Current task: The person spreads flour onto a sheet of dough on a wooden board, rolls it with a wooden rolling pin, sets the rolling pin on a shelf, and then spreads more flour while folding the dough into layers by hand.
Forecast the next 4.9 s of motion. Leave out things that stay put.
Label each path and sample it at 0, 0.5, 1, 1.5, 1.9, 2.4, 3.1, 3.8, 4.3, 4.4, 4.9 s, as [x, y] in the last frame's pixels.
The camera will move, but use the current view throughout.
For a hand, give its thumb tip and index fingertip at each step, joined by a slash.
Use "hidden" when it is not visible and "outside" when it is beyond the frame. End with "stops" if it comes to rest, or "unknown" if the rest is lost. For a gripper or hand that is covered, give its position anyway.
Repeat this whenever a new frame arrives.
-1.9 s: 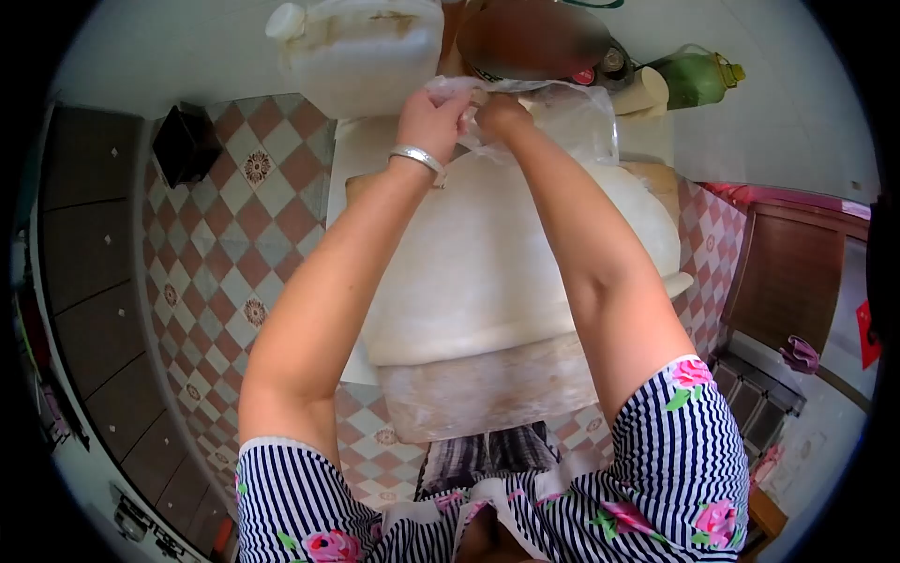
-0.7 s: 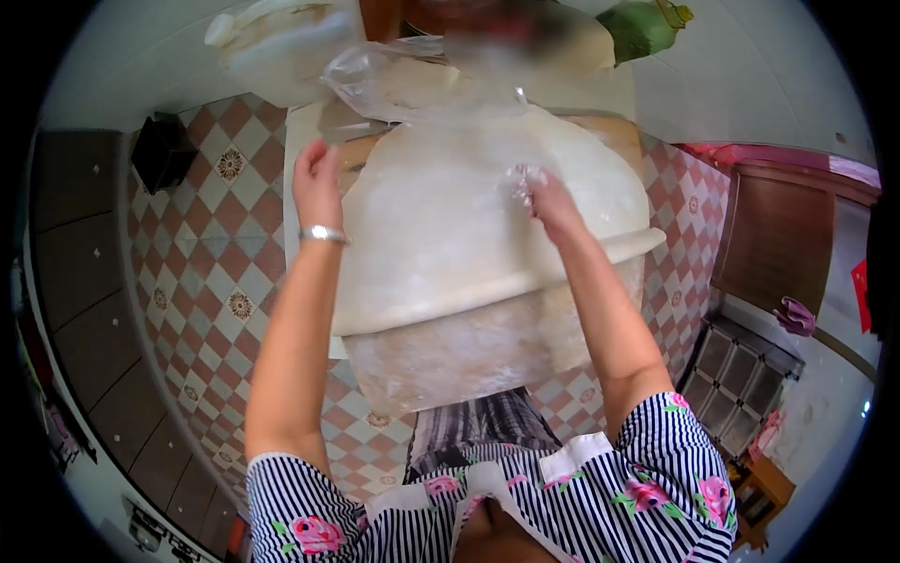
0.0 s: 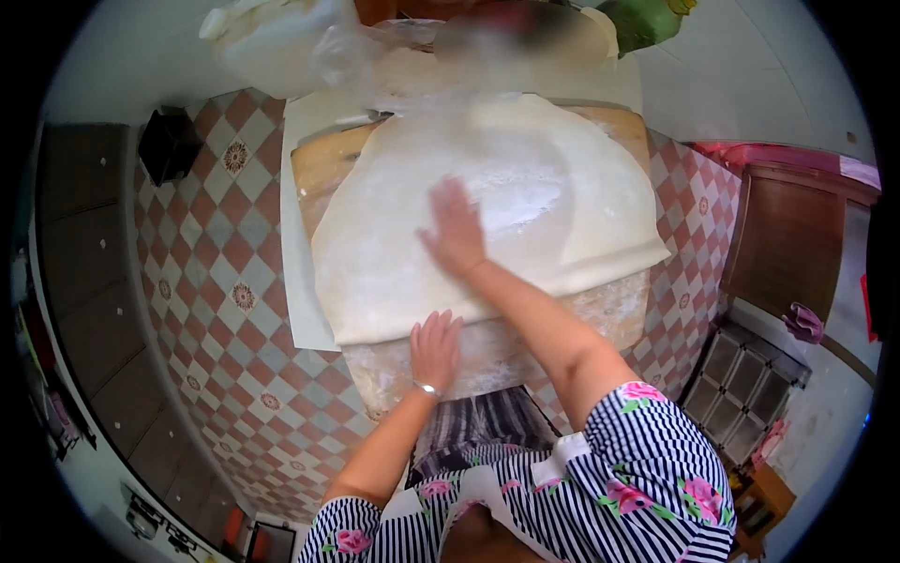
wooden rolling pin: [503, 304] [518, 307] [505, 307] [508, 310] [516, 305] [503, 321] stops
left hand: [454, 348]/[457, 319] [459, 359]/[463, 336] [461, 345]/[461, 316] [451, 337]/[456, 307] [450, 336]/[460, 308] [438, 349]/[451, 322] [523, 391]/[535, 359] [456, 397]/[455, 380] [449, 403]/[447, 387] [445, 407]/[444, 391] [456, 413]/[453, 399]
right hand: [420, 231]/[435, 188] [561, 195]/[591, 172] [396, 209]/[405, 163] [498, 242]/[496, 216] [573, 307]/[576, 281] [566, 321]/[564, 300] [528, 293]/[536, 253] [542, 168]/[570, 141] [496, 173]/[527, 138] [557, 172]/[590, 152] [569, 198]/[603, 183]

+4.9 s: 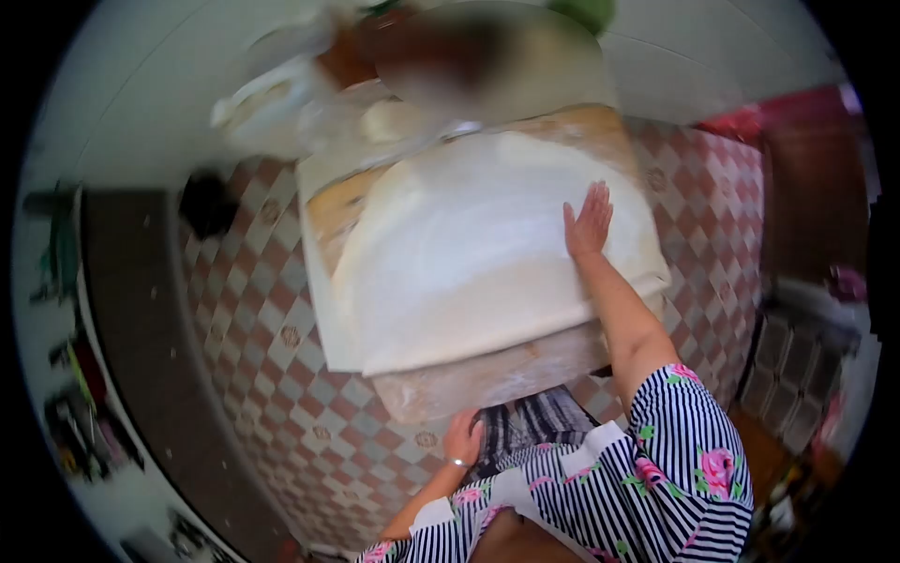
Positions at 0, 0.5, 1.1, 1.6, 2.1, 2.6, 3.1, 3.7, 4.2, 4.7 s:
left hand: [480, 424]/[477, 411] [432, 428]/[422, 417] [368, 353]/[360, 348] [369, 353]/[362, 345] [413, 329]/[399, 311] [380, 336]/[367, 323] [393, 371]/[377, 361] [394, 393]/[378, 382] [392, 386]/[377, 374] [397, 369]/[384, 353]
right hand: [563, 206]/[593, 184] [364, 281]/[359, 240] [372, 276]/[367, 239] [390, 326]/[374, 295] [531, 272]/[547, 240] [441, 292]/[426, 259] [376, 120]/[378, 110] [398, 127]/[395, 131] [435, 328]/[429, 288] [555, 246]/[583, 218]

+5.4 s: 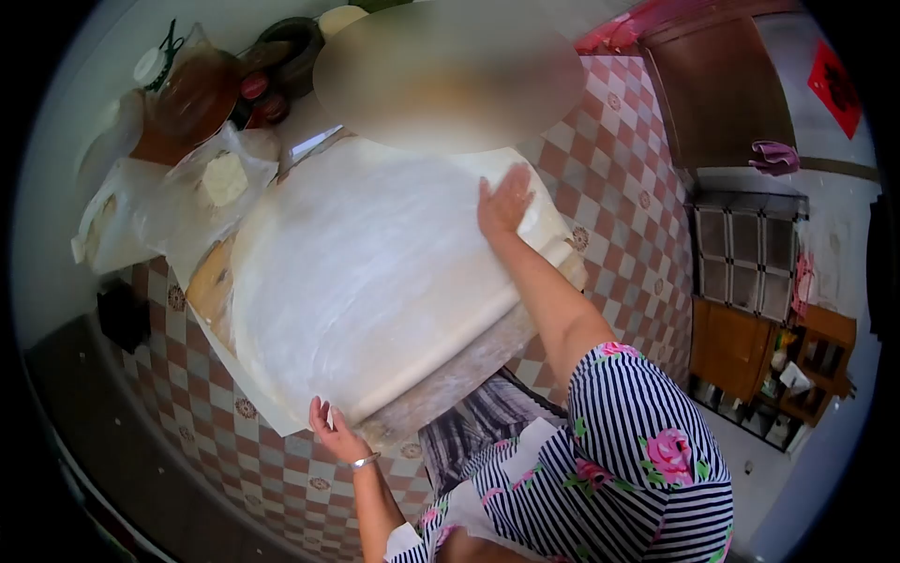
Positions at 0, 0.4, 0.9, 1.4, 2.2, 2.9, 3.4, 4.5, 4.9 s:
large sheet of dough: [387, 270] [387, 270] [387, 270] [373, 279] [400, 307] [390, 283] [383, 257] [392, 283] [392, 283]
wooden rolling pin: [457, 341] [457, 341] [457, 341] [457, 341] [457, 341] [457, 341] [457, 341] [452, 364] [453, 372]
left hand: [333, 410]/[316, 398] [335, 415]/[314, 404] [263, 323]/[240, 313] [242, 276]/[233, 270] [292, 328]/[277, 314] [266, 287]/[257, 285] [235, 303]/[224, 298] [424, 419]/[403, 398] [423, 427]/[407, 407]
right hand: [483, 182]/[518, 166] [327, 333]/[304, 300] [368, 231]/[358, 211] [332, 170]/[331, 158] [409, 222]/[401, 201] [383, 185]/[390, 177] [411, 265]/[392, 244] [288, 308]/[275, 291] [222, 215]/[219, 187]

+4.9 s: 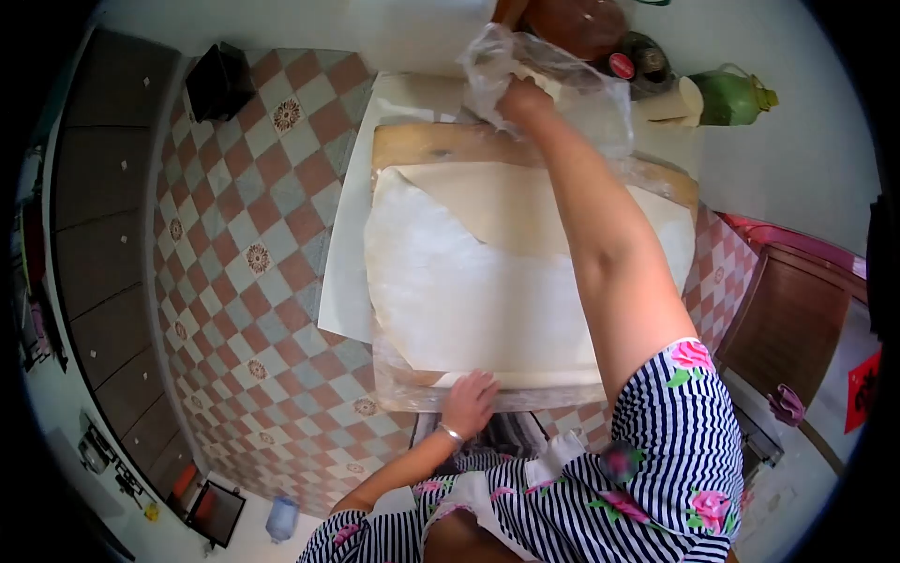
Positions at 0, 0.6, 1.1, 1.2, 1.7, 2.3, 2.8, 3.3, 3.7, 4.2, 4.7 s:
wooden rolling pin: [527, 379] [533, 378] [535, 377] [542, 377] [549, 376] [547, 372] [520, 376] [520, 376] [520, 376] [516, 378] [503, 375]
left hand: [492, 408]/[497, 383] [487, 402]/[492, 378] [490, 399]/[488, 377] [493, 401]/[491, 379] [513, 397]/[515, 377] [526, 395]/[534, 372] [406, 358]/[370, 359] [402, 364]/[370, 376] [390, 216]/[368, 190] [412, 185]/[402, 170] [425, 137]/[419, 127]
right hand: [497, 103]/[509, 80] [589, 119]/[576, 116] [544, 303]/[570, 274] [497, 332]/[512, 290] unknown

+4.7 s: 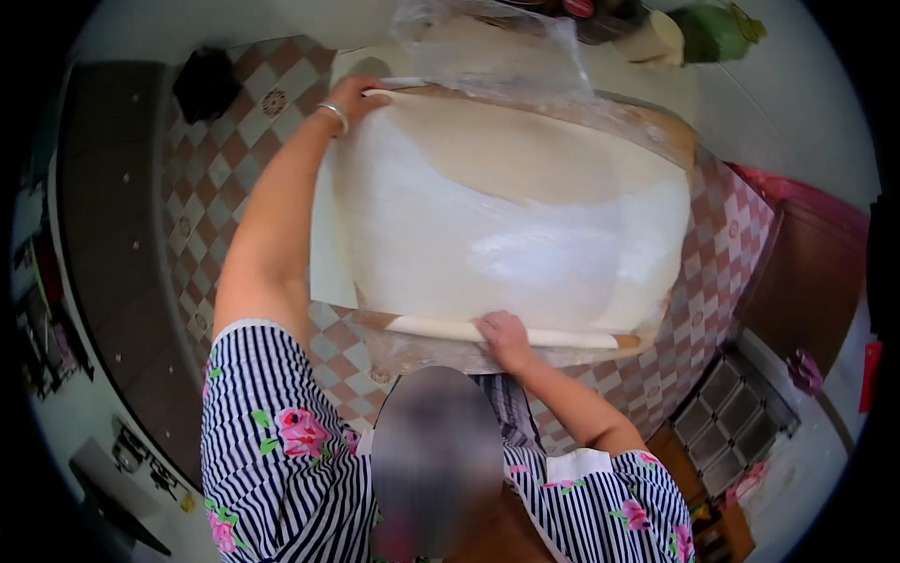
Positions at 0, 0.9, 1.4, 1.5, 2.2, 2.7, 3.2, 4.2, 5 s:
large sheet of dough: [509, 222] [498, 219] [487, 218] [493, 222] [481, 216] [483, 221] [493, 220] [505, 225] [502, 218]
wooden rolling pin: [501, 334] [465, 323] [465, 323] [465, 323] [465, 323] [465, 323] [454, 324] [478, 335] [497, 342]
left hand: [386, 100]/[380, 92] [343, 196]/[341, 192] [340, 208]/[334, 205] [342, 213]/[338, 207] [334, 216]/[328, 214] [320, 215]/[305, 205] [399, 317]/[411, 297] [423, 335]/[432, 319] [430, 349]/[422, 327]
right hand: [483, 344]/[476, 321] [662, 287]/[675, 288] [666, 222]/[685, 213] [662, 190]/[679, 176] [650, 177]/[658, 178] [667, 205]/[676, 199] [535, 364]/[536, 342] [548, 370]/[550, 351] [464, 61]/[468, 39]

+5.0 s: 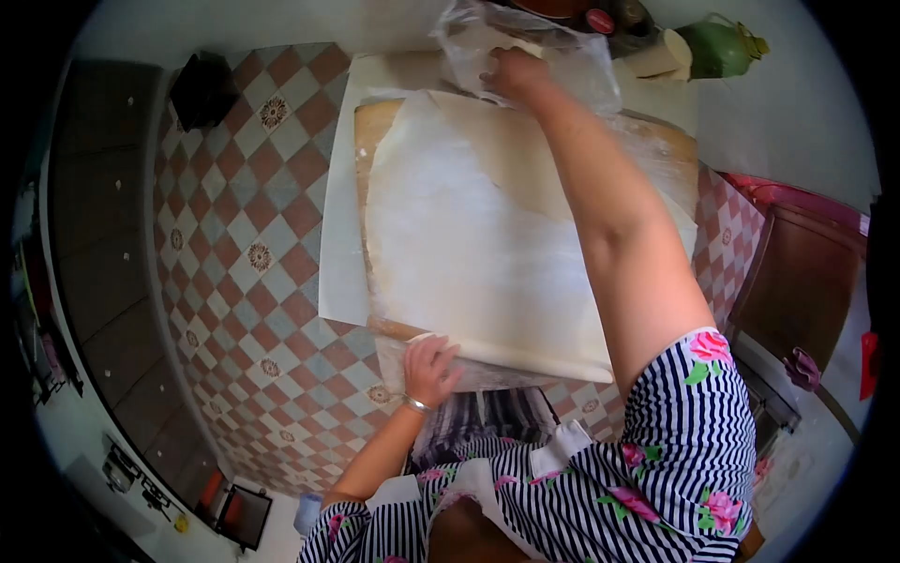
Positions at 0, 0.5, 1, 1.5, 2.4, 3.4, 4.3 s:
wooden rolling pin: [513, 358] [513, 357] [496, 346] [491, 333] [493, 341] [443, 341] [442, 346]
left hand: [461, 369]/[453, 348] [468, 370]/[465, 347] [472, 374]/[479, 356] [468, 373]/[469, 355] stops
right hand: [492, 78]/[495, 57] [536, 58]/[523, 55] [510, 286]/[539, 251] [414, 267]/[409, 226] [431, 326]/[432, 288] [614, 294]/[645, 285] [649, 293]/[674, 294]

